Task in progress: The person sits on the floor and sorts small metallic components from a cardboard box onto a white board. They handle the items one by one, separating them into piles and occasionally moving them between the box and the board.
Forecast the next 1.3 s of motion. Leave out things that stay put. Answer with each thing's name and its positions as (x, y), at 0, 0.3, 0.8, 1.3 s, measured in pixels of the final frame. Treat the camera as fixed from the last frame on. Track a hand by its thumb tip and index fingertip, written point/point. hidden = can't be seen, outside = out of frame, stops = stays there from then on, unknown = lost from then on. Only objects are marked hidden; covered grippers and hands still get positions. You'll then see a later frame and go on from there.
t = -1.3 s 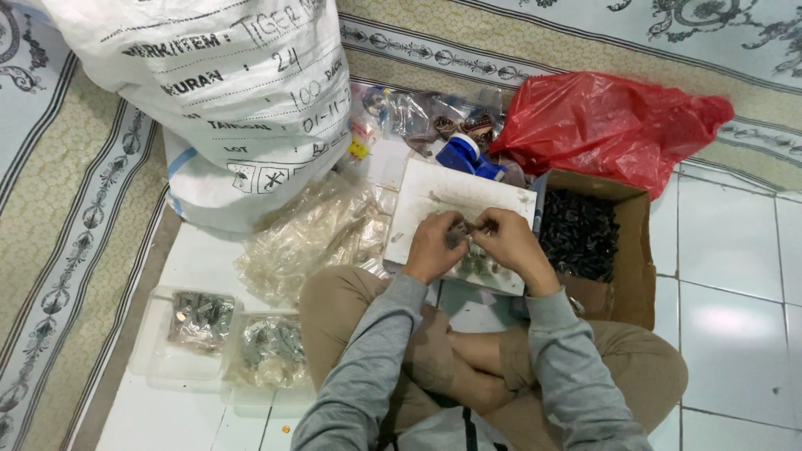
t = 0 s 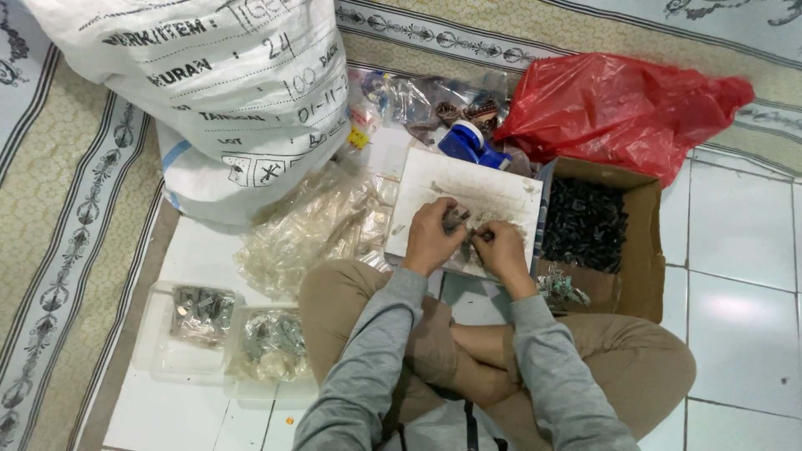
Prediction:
small metal component: (482, 234) (487, 223) (468, 221) hidden
right hand: (474, 240)/(477, 234) (488, 226)/(491, 223) (470, 223)/(470, 217) (494, 227)/(493, 213)

